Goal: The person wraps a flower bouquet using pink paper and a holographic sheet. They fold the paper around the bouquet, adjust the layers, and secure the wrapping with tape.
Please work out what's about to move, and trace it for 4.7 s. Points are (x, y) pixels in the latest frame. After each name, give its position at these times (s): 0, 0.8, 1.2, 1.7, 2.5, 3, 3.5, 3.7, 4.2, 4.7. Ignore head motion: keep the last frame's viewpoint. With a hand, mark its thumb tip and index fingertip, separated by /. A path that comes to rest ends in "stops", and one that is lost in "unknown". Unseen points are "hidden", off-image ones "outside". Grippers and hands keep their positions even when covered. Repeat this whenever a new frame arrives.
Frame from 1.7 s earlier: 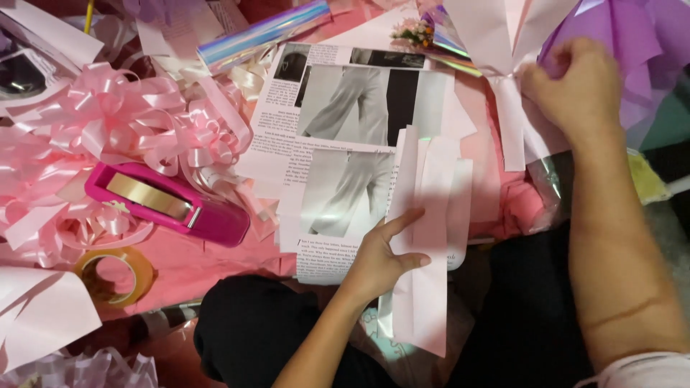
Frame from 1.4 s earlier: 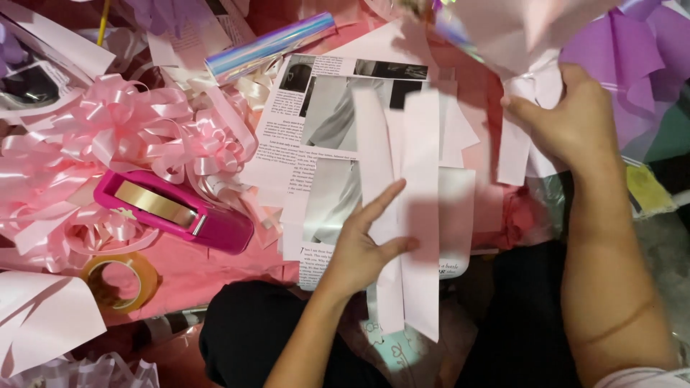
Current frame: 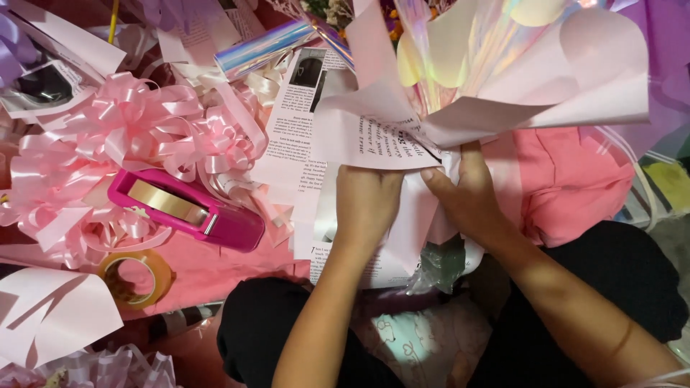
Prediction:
flower bouquet in pink and holographic wrap: (453, 97) (457, 107) (446, 112) (431, 119) (393, 138) (390, 134) (398, 135) (395, 139) (406, 133) (406, 134)
folded pink printed paper sheet: (383, 151) (388, 170) (379, 176) (356, 203) (345, 186) (339, 187) (387, 148) (385, 151) (396, 145) (390, 146)
left hand: (409, 152)/(372, 125) (425, 150)/(373, 130) (431, 159)/(371, 145) (419, 171)/(350, 163) (422, 159)/(339, 169) (398, 198)/(309, 217) (408, 202)/(349, 163) (409, 204)/(354, 167) (417, 186)/(367, 155) (398, 175)/(380, 169)
right hand: (424, 172)/(444, 122) (433, 179)/(429, 135) (429, 190)/(426, 157) (416, 207)/(414, 191) (397, 205)/(402, 200) (282, 322)/(275, 278) (356, 172)/(355, 146) (366, 166)/(352, 142) (376, 163)/(362, 141) (376, 173)/(364, 146)

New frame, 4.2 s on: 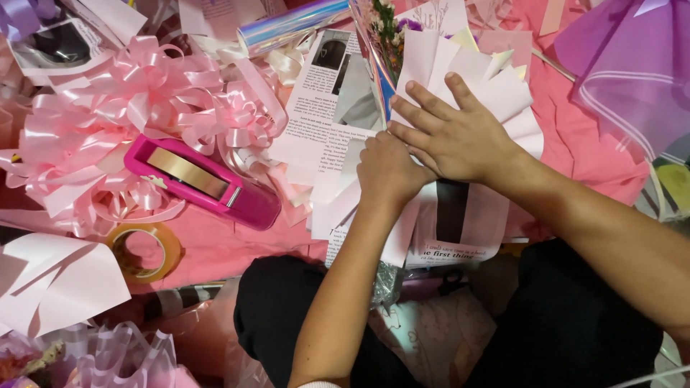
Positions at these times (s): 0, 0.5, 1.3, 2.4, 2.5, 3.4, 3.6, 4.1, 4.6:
flower bouquet in pink and holographic wrap: (437, 119) (437, 119) (399, 80) (381, 90) (381, 81) (387, 107) (345, 132) (319, 145) (315, 151)
folded pink printed paper sheet: (426, 129) (420, 130) (370, 92) (351, 102) (350, 93) (357, 92) (311, 122) (298, 137) (284, 160)
left hand: (446, 172)/(394, 139) (426, 160)/(404, 155) (408, 137)/(372, 116) (388, 141)/(381, 137) (382, 142)/(346, 128) (374, 160)/(359, 149) (353, 169)/(338, 155) (319, 187)/(304, 168) (336, 204)/(320, 179)
right hand: (405, 147)/(392, 124) (405, 156)/(394, 129) (402, 214)/(409, 171) (378, 217)/(382, 170) (383, 220)/(388, 166) (320, 175)/(312, 142) (243, 184)/(242, 171) (224, 210)/(254, 207) (357, 196)/(359, 206)

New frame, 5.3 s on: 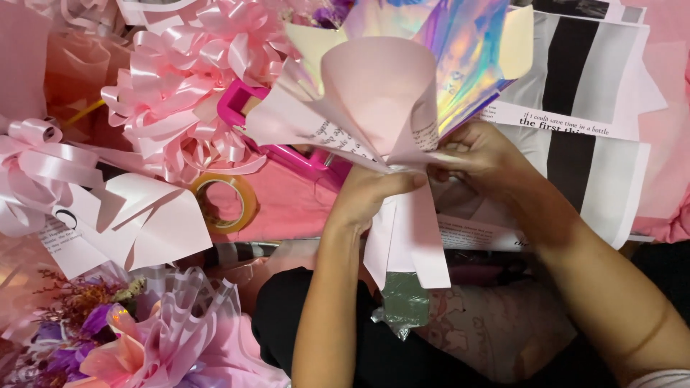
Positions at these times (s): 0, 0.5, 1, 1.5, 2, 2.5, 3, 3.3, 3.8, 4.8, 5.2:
flower bouquet in pink and holographic wrap: (399, 124) (399, 122) (435, 145) (444, 167) (510, 168) (673, 148) outside (647, 96) (582, 106) (554, 46) (604, 32)
folded pink printed paper sheet: (340, 135) (325, 134) (398, 145) (419, 155) (472, 154) (619, 129) (674, 137) (498, 103) (480, 113) (464, 60) (518, 19)
left hand: (428, 183)/(410, 140) (430, 191)/(428, 150) (455, 205)/(455, 190) (477, 226)/(485, 197) (528, 238)/(523, 218) (639, 228)/(585, 194) (645, 225)/(589, 146) (605, 185)/(562, 114) (584, 178)/(550, 121) (603, 122)/(535, 105) (618, 134)/(573, 132)
right hand: (416, 156)/(424, 157) (418, 162)/(415, 158) (370, 163)/(362, 142) (353, 170)/(346, 166) (365, 174)/(361, 174) (471, 157)/(477, 159) (541, 161)/(558, 168) (570, 171)/(598, 182) (578, 182)/(582, 186) (540, 168)/(536, 118) (599, 132)/(567, 102)

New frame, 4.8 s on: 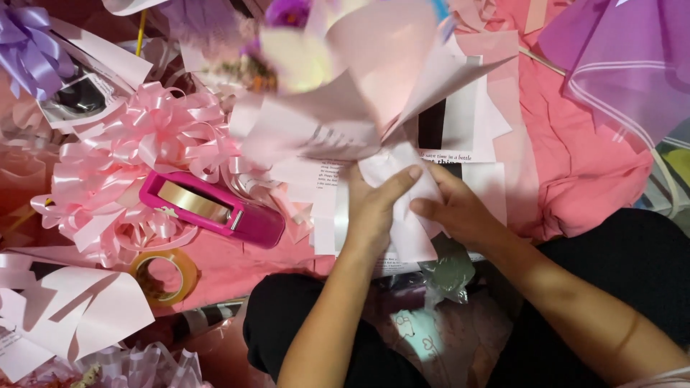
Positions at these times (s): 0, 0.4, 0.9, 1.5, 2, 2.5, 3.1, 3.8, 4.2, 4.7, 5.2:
flower bouquet in pink and holographic wrap: (377, 113) (406, 99) (418, 99) (486, 74) (546, 62) (537, 48) stops
folded pink printed paper sheet: (323, 129) (354, 94) (354, 79) hidden hidden hidden hidden hidden hidden hidden hidden
pink paper sheet printed with trousers photo: (420, 221) (420, 221) (420, 221) (420, 221) (422, 213) (409, 201) (402, 159) (425, 152) (456, 113) (404, 167) (403, 164)
left hand: (428, 164)/(392, 152) (441, 171)/(426, 169) (391, 156)/(402, 154) (418, 190)/(399, 168) (368, 209)/(354, 169) (357, 166)/(360, 157) (348, 148)/(343, 136) (432, 173)/(437, 142) (364, 125)/(327, 100) (346, 158)/(343, 144) (349, 179)/(339, 140)
right hand: (408, 202)/(401, 160) (436, 169)/(421, 145) (455, 166)/(431, 155) (526, 112)/(510, 97) (563, 84)/(600, 47) (449, 167)/(446, 156) (469, 105)/(470, 92) (430, 195)/(428, 129) (515, 116)/(521, 76) (467, 153)/(469, 103) (465, 159)/(455, 130)

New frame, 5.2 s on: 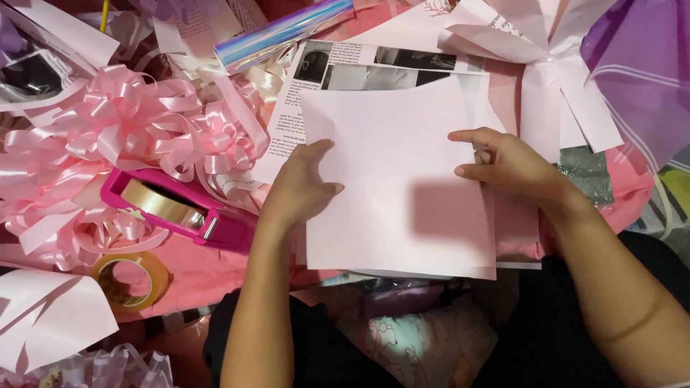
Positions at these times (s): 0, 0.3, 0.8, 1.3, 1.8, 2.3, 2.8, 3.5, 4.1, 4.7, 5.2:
pink paper sheet printed with trousers photo: (397, 178) (401, 173) (396, 166) (403, 162) (403, 165) (402, 168) (404, 168) (403, 172) (396, 170) (403, 172) (406, 177)
left hand: (337, 188)/(328, 144) (365, 172)/(357, 125) (398, 164)/(385, 133) (386, 180)/(378, 122) (395, 188)/(384, 121) (392, 165)/(379, 127) (401, 178)/(391, 126) (398, 182)/(393, 147) (388, 221)/(392, 156) (404, 197)/(402, 137) (404, 196)/(401, 148)
right hand: (462, 172)/(453, 139) (441, 171)/(437, 134) (420, 169)/(410, 140) (434, 167)/(418, 123) (420, 173)/(410, 133) (410, 178)/(406, 141) (411, 185)/(405, 145) (411, 185)/(405, 145) (417, 187)/(400, 140) (421, 180)/(406, 139) (439, 212)/(418, 181)

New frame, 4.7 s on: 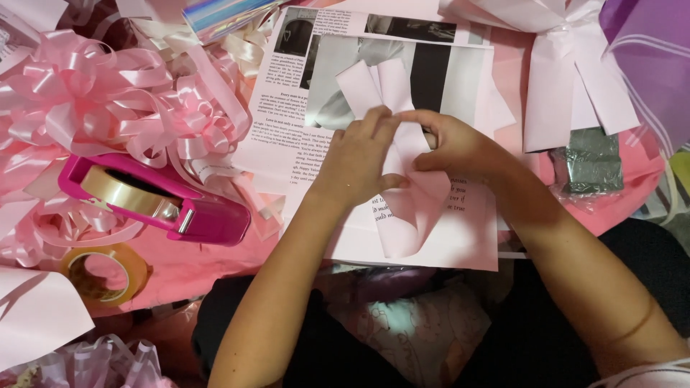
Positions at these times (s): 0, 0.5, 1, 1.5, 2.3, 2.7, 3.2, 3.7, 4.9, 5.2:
pink paper sheet printed with trousers photo: (399, 156) (403, 162) (402, 163) (403, 167) (405, 164) (405, 166) (390, 142) (424, 166) (417, 253) (415, 262)
left hand: (401, 183)/(399, 118) (400, 183)/(398, 130) (396, 161)/(396, 127) (396, 160)/(397, 113) (393, 98)/(388, 69) (397, 83)/(380, 57) (273, 96)/(261, 97) (409, 230)/(371, 216) (396, 250)/(378, 212) (392, 247)/(398, 239)
right hand: (419, 165)/(402, 119) (439, 202)/(416, 166) (439, 230)/(421, 189) (434, 256)/(413, 213) (431, 254)/(413, 226) (442, 251)/(436, 236) (521, 151)/(523, 142) (423, 215)/(420, 200) (433, 263)/(443, 277) (422, 248)/(409, 251)

